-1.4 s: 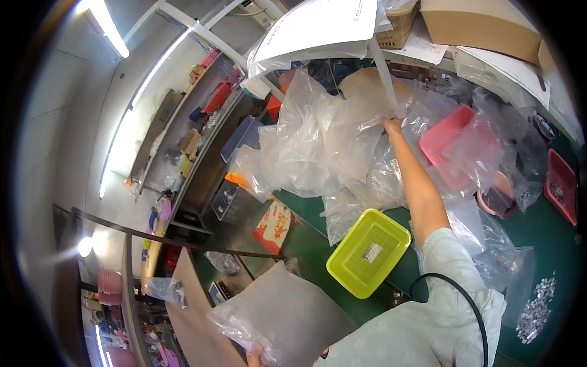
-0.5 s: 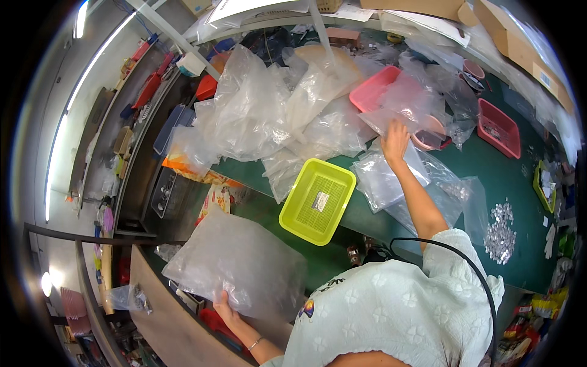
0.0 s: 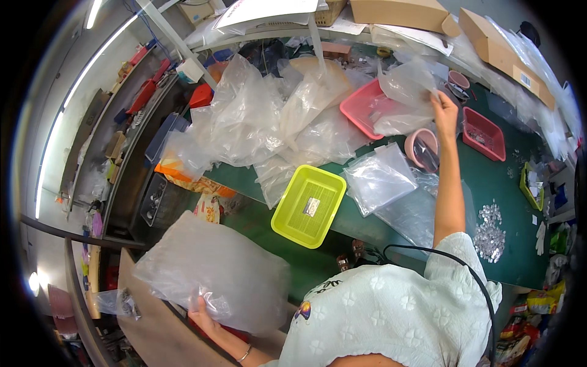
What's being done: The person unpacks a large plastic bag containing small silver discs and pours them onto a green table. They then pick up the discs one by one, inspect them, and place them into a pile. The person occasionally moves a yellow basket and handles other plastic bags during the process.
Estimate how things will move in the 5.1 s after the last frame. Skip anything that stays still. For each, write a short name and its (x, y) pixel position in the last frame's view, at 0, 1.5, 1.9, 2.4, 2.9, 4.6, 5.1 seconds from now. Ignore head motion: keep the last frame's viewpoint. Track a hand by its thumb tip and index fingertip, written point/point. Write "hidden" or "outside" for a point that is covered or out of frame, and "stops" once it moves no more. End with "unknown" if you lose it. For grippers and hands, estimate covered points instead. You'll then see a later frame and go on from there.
stack of large translucent plastic bags: (214, 271) (190, 191) (417, 182) (442, 263) (412, 255) (434, 217) (434, 216)
clear crinkled plastic bag: (405, 95) (448, 180) (452, 197) (452, 200) (431, 206) (439, 205) (441, 209)
left hand: (202, 297)/(195, 290) (166, 265)/(160, 246) (393, 198)/(406, 173) (451, 233)/(452, 207) (406, 227)/(404, 203) (355, 184)/(354, 186) (364, 178)/(363, 184)
right hand: (430, 96)/(425, 92) (496, 161)/(485, 156) (505, 166)/(495, 161) (492, 156)/(488, 158) (457, 162)/(458, 159) (486, 196)/(475, 184) (484, 192)/(475, 189)

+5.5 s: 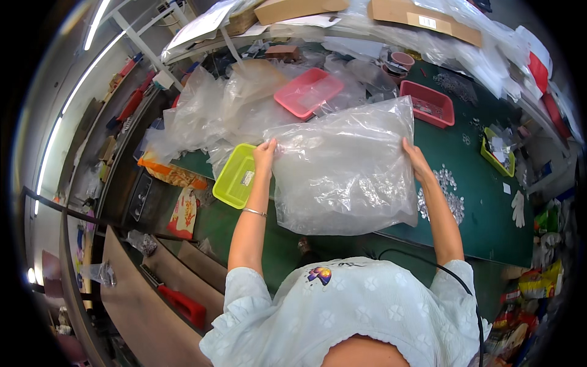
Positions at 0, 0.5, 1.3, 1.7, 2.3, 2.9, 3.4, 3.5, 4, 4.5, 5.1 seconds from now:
stack of large translucent plastic bags: (343, 172) (348, 179) (343, 182) (336, 176) (330, 168) (338, 125) (275, 97) (273, 90) (268, 98) (246, 114) (201, 139)
clear crinkled plastic bag: (343, 162) (348, 170) (255, 103) (217, 100) (221, 91) (187, 90) (187, 90) (187, 90) (187, 90) (187, 90) hidden
left hand: (273, 139)/(277, 144) (287, 174)/(291, 176) (204, 140)/(212, 133) (186, 126)/(190, 121) (198, 102)/(195, 108) (241, 126)/(227, 115) (292, 159)/(314, 141) (290, 148)/(304, 149) (266, 100)/(279, 92) (215, 105)/(223, 93) (156, 134)/(158, 125)
right hand: (402, 141)/(395, 147) (408, 149)/(398, 154) (398, 171)/(401, 166) (401, 174)/(403, 171) (406, 176)/(410, 176) (446, 139)/(452, 130) (380, 90)/(387, 84) (366, 79)/(377, 64) (399, 148)/(390, 148) (312, 140)/(307, 137) (244, 142)/(248, 126)

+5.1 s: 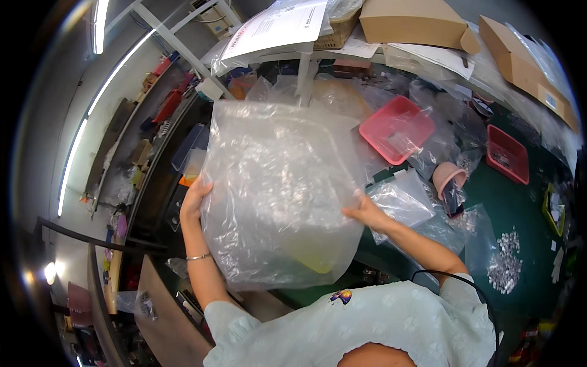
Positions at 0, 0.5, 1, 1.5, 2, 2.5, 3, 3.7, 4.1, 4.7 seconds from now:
stack of large translucent plastic bags: (280, 193) (262, 137) (256, 124) (271, 133) (270, 132) stops
brown-stained translucent plastic bag: (335, 99) (335, 99) (335, 99) (344, 129) (304, 122) (268, 130) (239, 147) (246, 268) (301, 247) (317, 232)
left hand: (215, 182)/(215, 165) (208, 123)/(205, 111) (283, 109)/(281, 93) (293, 123)/(293, 112) (293, 122)/(293, 111) (260, 129)/(274, 121) (224, 163)/(229, 146) (231, 273)/(232, 265) (282, 244)/(286, 236) (296, 262)/(295, 262)
right hand: (344, 209)/(345, 184) (305, 143)/(313, 127) (289, 127)/(305, 115) (362, 114)/(368, 113) (317, 82)/(321, 82) (268, 109)/(269, 107) (270, 176)/(257, 162) (269, 265)/(277, 267) (325, 285)/(330, 278) (315, 282)/(322, 276)

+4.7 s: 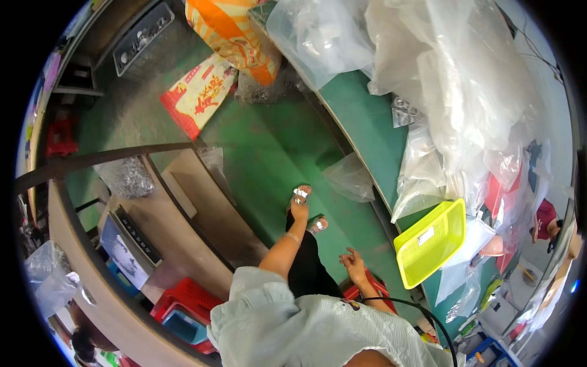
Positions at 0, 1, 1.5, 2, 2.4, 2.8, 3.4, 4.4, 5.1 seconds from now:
clear glossy plastic bag: hidden (476, 156) (476, 156) (497, 157) (491, 191) (482, 215) (457, 253) (474, 296) (479, 305)
left hand: (303, 201)/(300, 198) (374, 215)/(374, 189) (414, 206)/(422, 184) (421, 199)/(428, 177) (484, 223)/(479, 211) (476, 224)/(473, 209) (493, 233)/(491, 222) (492, 274)/(490, 270) (488, 274)/(500, 256)
right hand: (342, 258)/(347, 249) (421, 263)/(417, 245) (465, 198)/(476, 197) (505, 177)/(498, 184) (481, 254)/(482, 250) (484, 265)/(483, 255) (477, 296)/(477, 281) (464, 346)/(461, 341) (470, 350)/(468, 345)

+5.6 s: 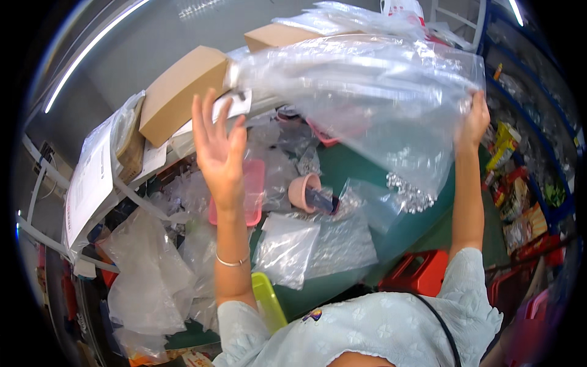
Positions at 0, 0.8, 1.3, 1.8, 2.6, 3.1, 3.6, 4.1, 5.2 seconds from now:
clear glossy plastic bag: (376, 96) outside (348, 5) (324, 17) (324, 17) (324, 17) hidden hidden hidden
large cloudy plastic bag: (202, 252) (202, 252) (202, 252) (202, 252) (202, 252) (202, 252) (208, 245) (174, 244) (203, 309)
left hand: (246, 136)/(203, 103) (325, 228)/(299, 215) (329, 243)/(305, 239) (314, 279)/(299, 284) (212, 284)/(211, 288) (210, 289)/(206, 294) (205, 267)/(204, 262) (180, 241)/(178, 231) (201, 337)/(187, 324)
right hand: (480, 92)/(466, 88) outside (404, 3)/(404, 4) (405, 52)/(405, 46) (289, 262)/(286, 261) (284, 275)/(273, 259) (301, 269)/(290, 254) (273, 254)/(270, 257) (289, 233)/(289, 218)

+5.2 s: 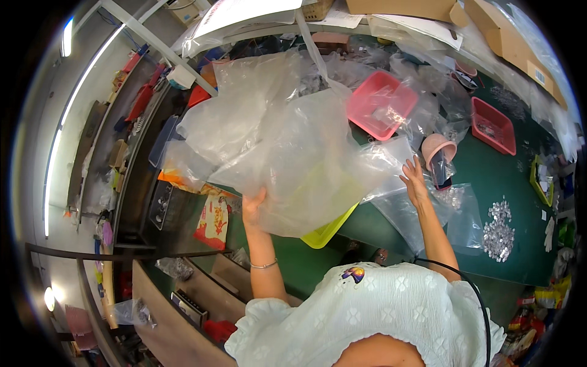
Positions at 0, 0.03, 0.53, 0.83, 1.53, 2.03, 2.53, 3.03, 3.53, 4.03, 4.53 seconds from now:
large cloudy plastic bag: (298, 165) (301, 166) (308, 166) (309, 146) (230, 155) (174, 160) (239, 109) (241, 113) (253, 119) (258, 117) (258, 117)
left hand: (263, 189)/(259, 170) (259, 188)/(256, 169) (235, 193)/(227, 176) (224, 206)/(218, 193) (185, 229)/(184, 217) (134, 191)/(143, 170) (193, 138)/(199, 133) (234, 129)/(223, 117) (254, 133)/(243, 122) (262, 124)/(277, 116) (377, 207)/(383, 188)
right hand: (405, 169)/(411, 157) (402, 169)/(409, 158) (404, 168)/(400, 159) (409, 157)/(408, 150) (351, 202)/(340, 163) (330, 197)/(329, 172) (296, 187)/(294, 158) (269, 100)/(267, 79) (282, 106)/(289, 94) (258, 143)/(262, 121) (388, 201)/(365, 189)

